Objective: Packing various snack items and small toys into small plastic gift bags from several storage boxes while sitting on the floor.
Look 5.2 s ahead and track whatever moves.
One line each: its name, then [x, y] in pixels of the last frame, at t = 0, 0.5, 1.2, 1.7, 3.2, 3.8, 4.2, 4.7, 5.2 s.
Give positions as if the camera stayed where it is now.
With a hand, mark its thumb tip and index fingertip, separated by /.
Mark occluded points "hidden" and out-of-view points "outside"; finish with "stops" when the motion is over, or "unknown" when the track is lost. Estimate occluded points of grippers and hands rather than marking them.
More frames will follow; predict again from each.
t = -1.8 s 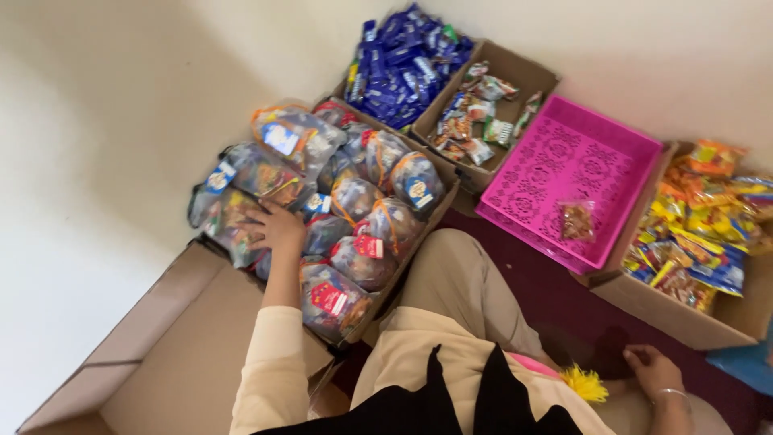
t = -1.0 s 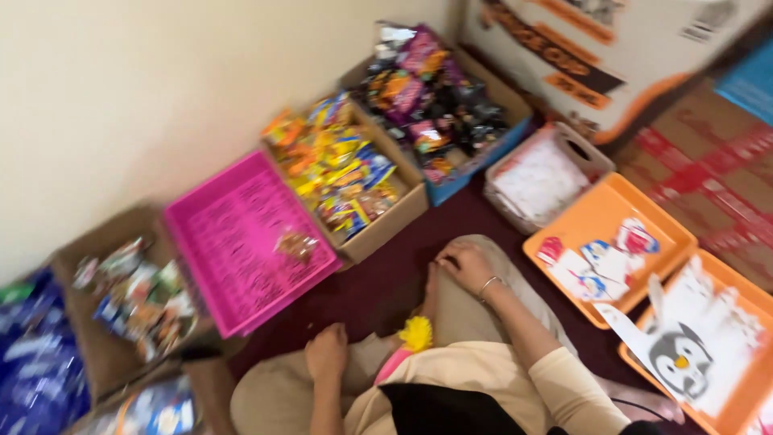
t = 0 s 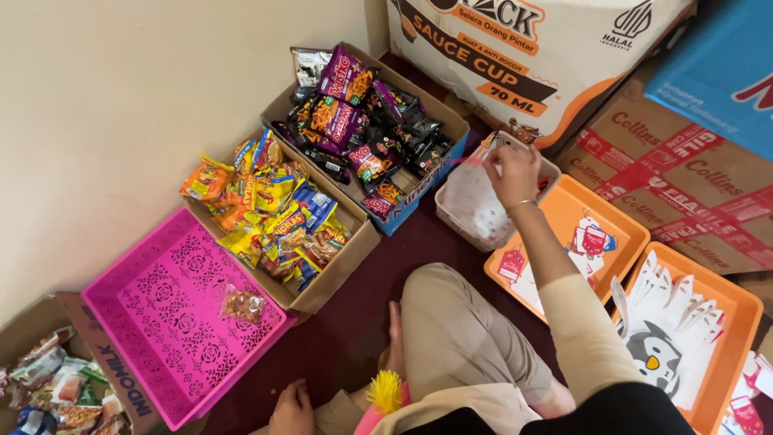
translucent patterned gift bag with red drawstring: [476, 197] [389, 242] [367, 339] [367, 334] [349, 250] [344, 252] [336, 256] [361, 277] [324, 276]
purple and black snack packet: [345, 76] [345, 76] [345, 76] [345, 76] [335, 73] [366, 76] [390, 123] [402, 256] [393, 299]
left hand: [300, 392]/[301, 383] [389, 305]/[369, 291] [355, 376]/[343, 355] [365, 373]/[375, 350] [301, 278]/[290, 237] [297, 279]/[286, 239] [308, 269]/[289, 239] [341, 295]/[322, 255] [347, 345]/[340, 306]
right hand: [488, 165]/[491, 164] [396, 289]/[400, 283] [366, 341]/[364, 347] [396, 333]/[383, 316] [348, 96]/[338, 79] [356, 95]/[356, 94] [411, 112]/[406, 94] [428, 252]/[435, 248] [419, 308]/[426, 322]

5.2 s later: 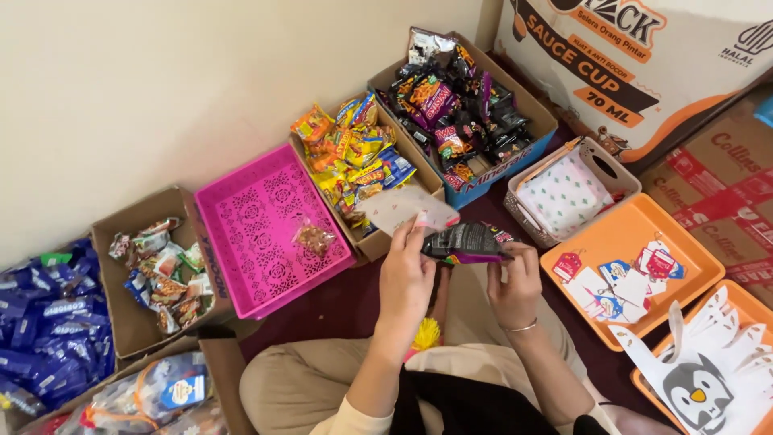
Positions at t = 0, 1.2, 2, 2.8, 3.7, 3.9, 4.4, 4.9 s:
translucent patterned gift bag with red drawstring: [407, 211] [405, 213] [415, 222] [395, 220] [337, 197] [299, 188] [297, 189] [310, 201]
purple and black snack packet: [466, 243] [458, 233] [480, 243] [403, 227] [345, 202] [304, 194] [299, 194] [309, 206]
left hand: [423, 265]/[426, 229] [421, 258]/[426, 222] [425, 246]/[430, 206] [435, 272]/[447, 232] [321, 223]/[303, 181] [285, 218]/[262, 179] [280, 217]/[259, 180] [293, 223]/[278, 185]
right hand: [490, 253]/[495, 266] [454, 244]/[461, 218] [466, 255]/[487, 239] [437, 264]/[434, 241] [405, 142]/[398, 137] [372, 188]/[367, 178] [315, 218]/[325, 206] [406, 174]/[421, 162]

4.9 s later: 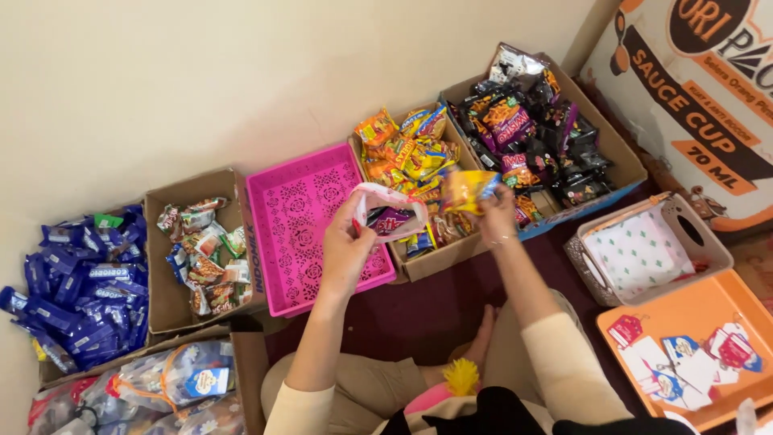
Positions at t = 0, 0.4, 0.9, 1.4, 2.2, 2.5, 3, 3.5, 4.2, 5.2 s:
translucent patterned gift bag with red drawstring: [388, 214] [459, 249] [454, 260] [424, 245] [377, 257] [286, 272] [115, 321] [136, 296] [130, 304] [197, 332]
yellow and blue snack packet: [469, 190] [481, 241] [470, 278] [454, 266] [336, 271] [284, 273] [110, 324] [132, 297] [126, 305] [229, 328]
left hand: [367, 234]/[359, 192] [440, 267]/[444, 218] [445, 288]/[458, 238] [456, 306]/[474, 257] [408, 303]/[403, 245] [280, 308]/[245, 262] [115, 347]/[37, 329] [141, 327]/[81, 300] [133, 330]/[79, 301] [242, 346]/[213, 295]
right hand: [477, 195]/[494, 185] [504, 236]/[505, 222] [487, 296]/[477, 268] [467, 274]/[474, 261] [418, 265]/[409, 252] [339, 243]/[323, 238] [240, 294]/[238, 285] [208, 295]/[217, 283] [236, 275]/[242, 266] [282, 318]/[274, 305]

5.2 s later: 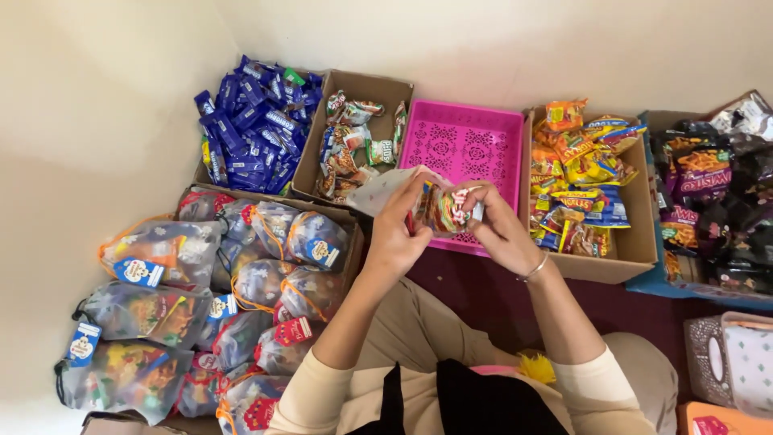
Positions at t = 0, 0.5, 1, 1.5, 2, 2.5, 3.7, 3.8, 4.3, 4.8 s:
translucent patterned gift bag with red drawstring: [396, 197] [390, 203] [287, 183] [234, 178] [248, 175] [322, 173] [646, 311] [670, 335] outside outside
yellow and blue snack packet: [422, 208] [346, 194] [268, 179] [220, 170] [233, 168] hidden hidden hidden hidden hidden
small white and brown snack packet: [454, 209] [424, 210] [298, 185] [243, 178] [258, 176] [346, 175] [637, 323] hidden hidden hidden
blue Goriorio cookie packet: hidden hidden hidden hidden [292, 143] [381, 171] [662, 318] [681, 334] outside outside
left hand: [421, 229]/[427, 174] [417, 240]/[423, 185] [279, 216]/[240, 166] [233, 207]/[189, 166] [242, 202]/[208, 157] [331, 197]/[315, 149] [623, 322]/[668, 293] [632, 326]/[670, 313] [716, 369]/[730, 361] [742, 379]/[718, 382]
right hand: [462, 225]/[463, 210] [448, 220]/[436, 216] [355, 155]/[347, 146] [290, 161]/[288, 140] [299, 154]/[295, 141] [395, 176]/[401, 172] [694, 329]/[702, 321] [725, 349]/[737, 339] outside outside

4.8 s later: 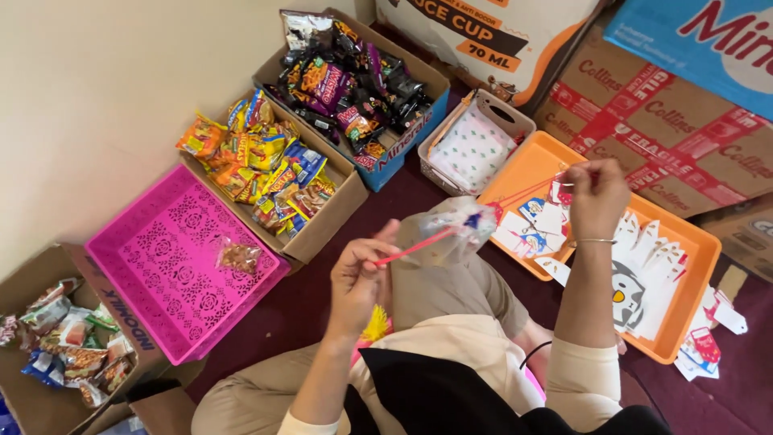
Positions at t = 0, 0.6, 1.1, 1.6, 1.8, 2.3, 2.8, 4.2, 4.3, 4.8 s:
translucent patterned gift bag with red drawstring: [449, 232] [411, 243] [414, 247] [419, 252] [428, 249] [427, 247] [422, 249] [446, 240] stops
blue Goriorio cookie packet: [471, 221] [405, 238] hidden hidden hidden hidden hidden hidden hidden hidden
left hand: [377, 262]/[383, 268] [404, 248]/[416, 222] [409, 247]/[406, 229] [416, 245]/[414, 235] [420, 246]/[423, 233] [432, 257]/[426, 237] [429, 254]/[418, 237] [439, 243]/[450, 216] [437, 245]/[449, 222] [440, 244]/[445, 221]
right hand: [579, 169]/[580, 171] [509, 176]/[510, 176] [484, 184]/[486, 182] [478, 179]/[479, 179] [503, 164]/[504, 165] [504, 166]/[505, 167] [490, 174]/[491, 173] [489, 206]/[496, 206] [490, 202]/[495, 206] [539, 159]/[532, 163]

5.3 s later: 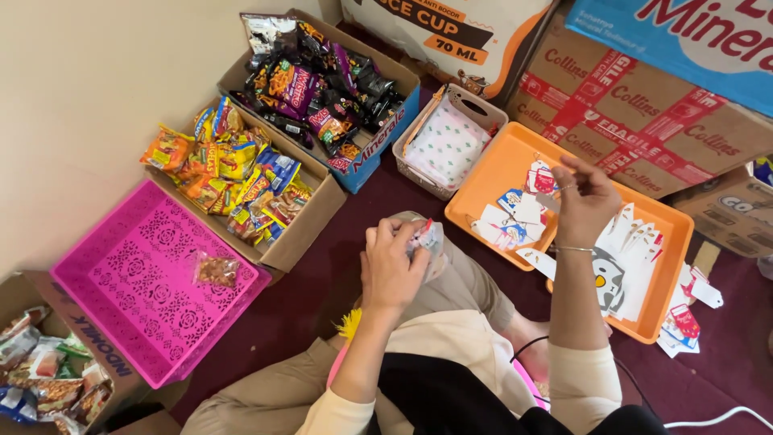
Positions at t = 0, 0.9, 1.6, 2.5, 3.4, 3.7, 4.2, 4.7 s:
translucent patterned gift bag with red drawstring: [426, 245] [428, 247] [432, 252] [431, 257] [420, 273] [414, 280] [414, 268] [408, 279]
left hand: [422, 251]/[425, 228] [423, 253]/[428, 225] [427, 260]/[437, 233] [411, 246]/[412, 254] [421, 254]/[419, 264] [422, 255]/[419, 259] [403, 250]/[397, 247] [418, 251]/[414, 249]
right hand: [555, 164]/[565, 160] [521, 230]/[521, 218] [449, 233]/[438, 209] [481, 239]/[484, 242] [428, 264]/[427, 233] [416, 256]/[410, 244] [422, 245]/[419, 240] [414, 260]/[409, 249]

